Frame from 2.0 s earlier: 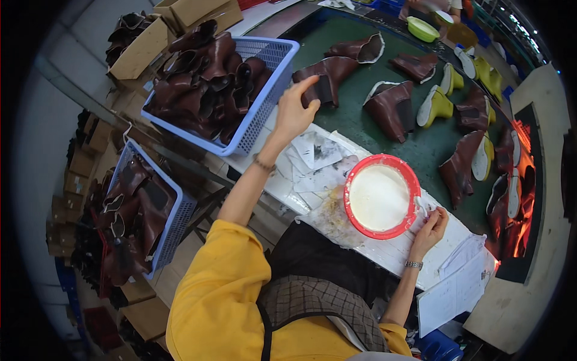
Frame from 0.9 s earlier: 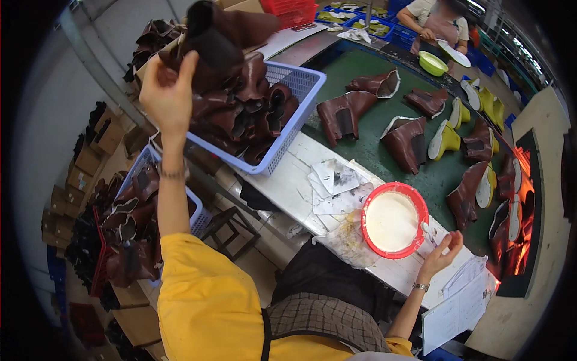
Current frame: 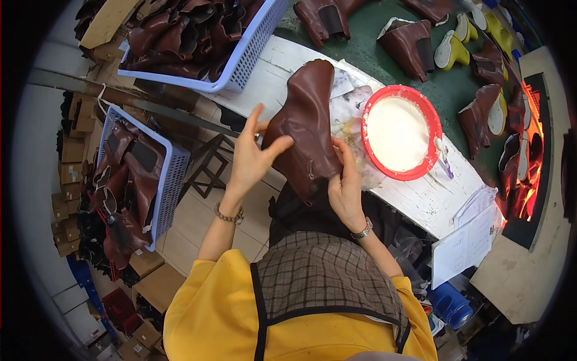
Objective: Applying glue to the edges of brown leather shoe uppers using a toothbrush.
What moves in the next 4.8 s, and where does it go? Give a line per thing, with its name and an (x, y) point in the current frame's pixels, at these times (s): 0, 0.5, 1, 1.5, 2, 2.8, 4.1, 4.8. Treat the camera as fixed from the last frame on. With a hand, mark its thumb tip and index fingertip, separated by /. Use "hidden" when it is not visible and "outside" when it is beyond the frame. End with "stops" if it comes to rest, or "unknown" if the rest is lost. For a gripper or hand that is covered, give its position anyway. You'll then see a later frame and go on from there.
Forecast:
white and purple toothbrush: (444, 158) (444, 158) (444, 158) (444, 158) (444, 158) (439, 157) (434, 151) (408, 145)
brown leather shoe upper: (305, 131) (300, 127) (300, 114) (303, 121) (304, 123) (298, 87) (325, 159) (339, 120)
left hand: (292, 144)/(269, 107) (290, 144)/(259, 114) (294, 117)/(291, 104) (296, 94)/(296, 102) (296, 98)/(294, 105) (248, 98)/(259, 86) (323, 127)/(331, 138) (336, 100)/(354, 80)
right hand: (338, 168)/(336, 138) (323, 166)/(326, 141) (317, 116)/(319, 114) (326, 90)/(319, 105) (325, 93)/(324, 110) (443, 170)/(449, 156) (442, 160)/(444, 152) (419, 154)/(424, 146)

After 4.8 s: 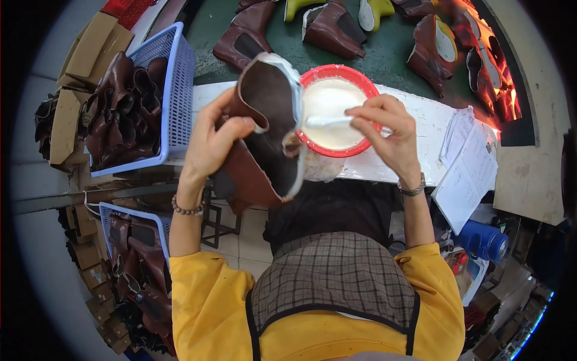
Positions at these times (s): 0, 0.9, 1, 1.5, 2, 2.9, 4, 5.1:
white and purple toothbrush: (341, 121) (384, 112) (387, 114) (395, 123) (378, 114) (372, 104) (376, 92) (370, 115)
brown leather shoe upper: (263, 135) (225, 106) (225, 104) (241, 115) (217, 114) (294, 135) (297, 111) (241, 138)
left hand: (247, 122)/(258, 95) (227, 156)/(205, 114) (228, 158)/(205, 112) (241, 172)/(211, 124) (221, 154)/(203, 134) (260, 183)/(259, 141) (272, 160)/(256, 114) (204, 180)/(209, 160)
right hand: (356, 123)/(356, 113) (392, 121)/(394, 114) (391, 119)/(398, 108) (234, 170)/(233, 157) (367, 131)/(361, 111) (386, 110)/(385, 102) (391, 107)/(395, 94) (383, 116)/(382, 112)

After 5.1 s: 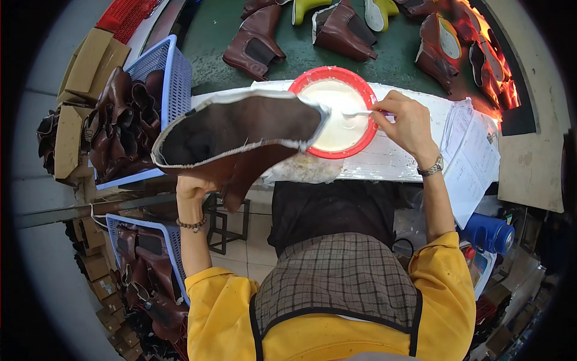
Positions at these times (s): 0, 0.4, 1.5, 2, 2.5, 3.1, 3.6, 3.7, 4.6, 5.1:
white and purple toothbrush: (366, 114) (333, 116) (338, 119) (333, 106) (359, 104) (345, 109) (336, 111) (320, 114) (395, 84) (405, 94)
brown leather shoe upper: (239, 144) (256, 168) (269, 166) (281, 167) (262, 158) (285, 162) (320, 185) (327, 188) (218, 53) (229, 7)
left hand: (205, 188)/(209, 168) (214, 187)/(220, 166) (246, 195)/(260, 174) (251, 183)/(267, 162) (234, 193)/(251, 174) (253, 192)/(274, 173) (259, 200)/(287, 177) (269, 202)/(300, 180) (216, 65)/(199, 51) (218, 20)/outside
right hand: (378, 113)/(377, 110) (354, 116)/(351, 106) (356, 118)/(354, 109) (349, 108)/(348, 94) (371, 109)/(370, 104) (359, 110)/(359, 99) (356, 106)/(352, 97) (342, 107)/(337, 97) (397, 95)/(391, 93) (402, 100)/(397, 98)

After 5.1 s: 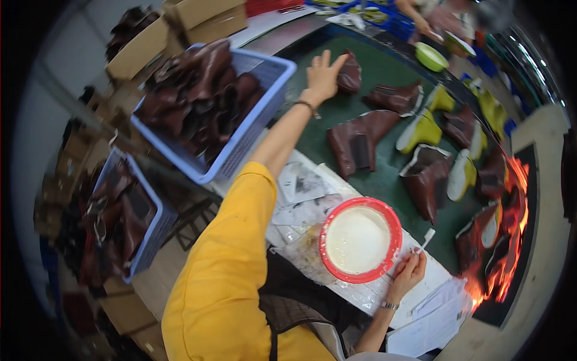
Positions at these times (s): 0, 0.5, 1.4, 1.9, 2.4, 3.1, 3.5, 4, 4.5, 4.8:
white and purple toothbrush: (422, 246) (427, 237) (423, 236) (420, 235) (424, 231) (381, 254) (385, 257) (367, 248) (382, 248) (385, 257)
brown leather shoe upper: hidden hidden (122, 180) (101, 173) (208, 183) (270, 184) (276, 180) (289, 262) (291, 205) (289, 191)
left hand: (333, 79)/(346, 60) (131, 159)/(127, 142) (122, 172)/(116, 165) (87, 157)/(82, 163) (156, 200)/(154, 176) (271, 160)/(257, 136) (286, 165)/(270, 130) (299, 251)/(306, 238) (302, 193)/(302, 172) (275, 229)/(280, 167)
right hand: (416, 253)/(414, 248) (422, 245)/(422, 238) (415, 246)/(412, 241) (413, 250)/(411, 245) (418, 245)/(417, 237) (391, 263)/(395, 259) (394, 269)/(398, 263) (376, 258)/(381, 251) (386, 257)/(391, 252) (392, 263)/(395, 261)

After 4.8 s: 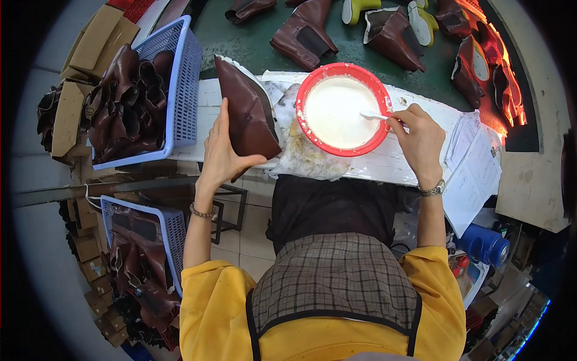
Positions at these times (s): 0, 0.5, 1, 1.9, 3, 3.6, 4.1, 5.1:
white and purple toothbrush: (380, 117) (370, 108) (361, 104) (343, 139) (356, 100) (375, 112) (364, 111) (355, 108)
brown leather shoe upper: (247, 113) (250, 105) (291, 104) (279, 77) (284, 157) (275, 145) (293, 157) (297, 165)
left hand: (260, 157)/(224, 98) (239, 155)/(222, 117) (277, 170)/(245, 126) (268, 115)/(250, 87) (221, 190)/(220, 146) (218, 198)/(224, 155) (230, 199)/(239, 151) (253, 190)/(273, 166)
right hand: (390, 119)/(393, 117) (381, 114)/(383, 108) (370, 111)/(373, 99) (359, 142)/(360, 133) (373, 106)/(373, 97) (387, 111)/(391, 109) (379, 113)/(379, 105) (366, 104)/(363, 92)

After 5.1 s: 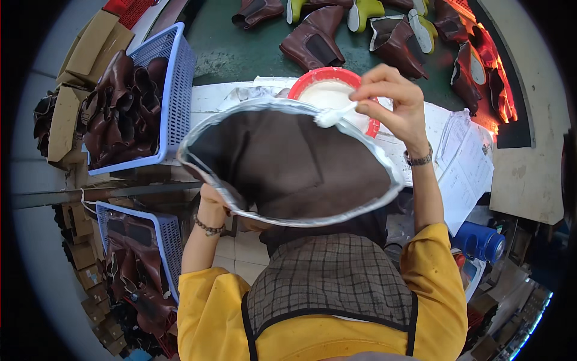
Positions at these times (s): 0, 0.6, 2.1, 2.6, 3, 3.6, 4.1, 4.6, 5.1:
white and purple toothbrush: (344, 110) (408, 95) (395, 90) (397, 89) (385, 48) (336, 77) (369, 113) (364, 119) (375, 97)
brown leather shoe upper: (288, 164) (218, 42) (246, 34) stops
brown leather shoe upper: hidden hidden (103, 101) (64, 84) (215, 102) (266, 153) (250, 121) (205, 119) (258, 152)
left hand: (247, 191)/(268, 168) (217, 75)/(228, 62) (96, 96)/(91, 101) (55, 142)/(42, 123) (183, 153)/(202, 149) (248, 173)/(220, 103) (227, 105)/(226, 85) (184, 92)/(201, 73) (249, 117)/(246, 105)
right hand: (355, 106)/(352, 94) (408, 99)/(402, 99) (399, 103)/(398, 100) (398, 99)/(395, 98) (361, 62)/(362, 43) (302, 95)/(302, 91) (376, 114)/(378, 110) (374, 120)/(372, 112) (389, 106)/(388, 100)

